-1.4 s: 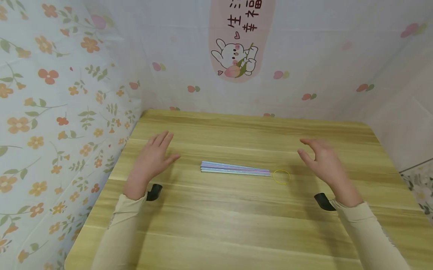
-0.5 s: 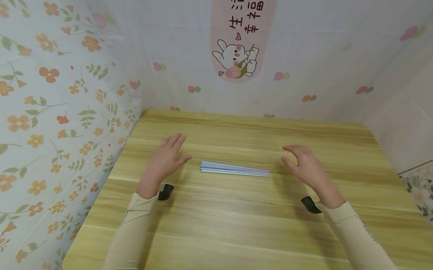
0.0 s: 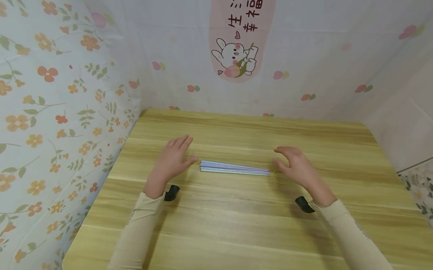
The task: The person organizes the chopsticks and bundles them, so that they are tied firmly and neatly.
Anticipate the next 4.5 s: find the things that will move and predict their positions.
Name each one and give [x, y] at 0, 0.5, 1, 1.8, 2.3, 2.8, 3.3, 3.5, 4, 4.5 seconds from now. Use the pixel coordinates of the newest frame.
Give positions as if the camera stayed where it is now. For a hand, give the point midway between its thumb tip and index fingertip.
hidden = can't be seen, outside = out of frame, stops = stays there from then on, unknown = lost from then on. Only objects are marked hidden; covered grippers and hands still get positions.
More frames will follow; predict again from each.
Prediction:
left hand: [197, 148] [203, 153] [209, 158] [215, 164] stops
right hand: [278, 156] [269, 160] [265, 166] [260, 171] [258, 172] stops

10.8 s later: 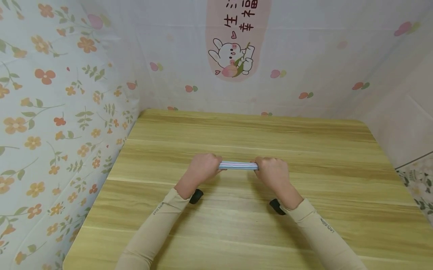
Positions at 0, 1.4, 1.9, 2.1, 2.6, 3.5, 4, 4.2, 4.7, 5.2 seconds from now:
right hand: [259, 167] [275, 152] [266, 147] [266, 147] [264, 147] [259, 154] [265, 149] [269, 145] [266, 148] [264, 148]

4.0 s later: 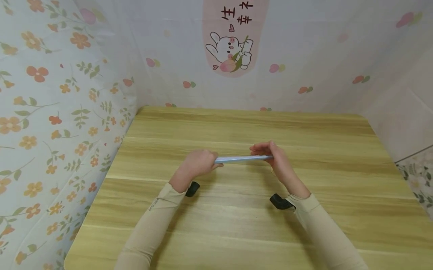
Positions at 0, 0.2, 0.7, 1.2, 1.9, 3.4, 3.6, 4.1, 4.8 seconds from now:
right hand: [265, 145] [268, 141] [265, 144] [263, 144] [263, 147] [294, 157] [294, 161] [290, 174] [287, 179]

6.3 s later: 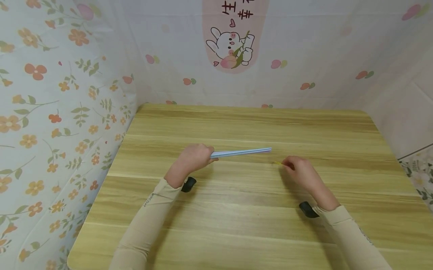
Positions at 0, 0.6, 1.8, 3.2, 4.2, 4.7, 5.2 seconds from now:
yellow rubber band: [279, 164] [281, 156] [273, 150] [262, 161] [258, 160] [259, 157] [266, 154]
right hand: [287, 166] [290, 158] [276, 150] [263, 167] [256, 163] [264, 153] [272, 149]

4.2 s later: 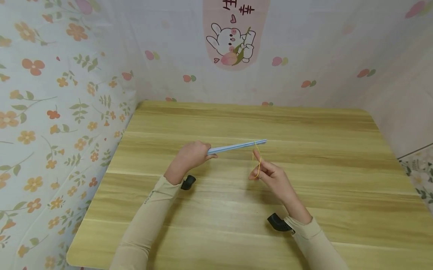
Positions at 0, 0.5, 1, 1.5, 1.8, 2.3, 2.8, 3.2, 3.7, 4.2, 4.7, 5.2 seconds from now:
bundle of pastel chopsticks: [230, 148] [232, 144] [234, 146] [235, 150] [237, 151] [238, 152] [238, 152] [236, 149] [234, 149] [232, 148] [232, 145] [235, 143]
yellow rubber band: [258, 158] [259, 156] [266, 153] [268, 151] [265, 152] [262, 153] [261, 154] [261, 156] [260, 157] [258, 158] [256, 157] [260, 156]
right hand: [256, 161] [264, 151] [272, 148] [271, 145] [265, 149] [264, 152] [264, 155] [263, 158] [264, 162] [258, 168] [251, 167] [268, 155]

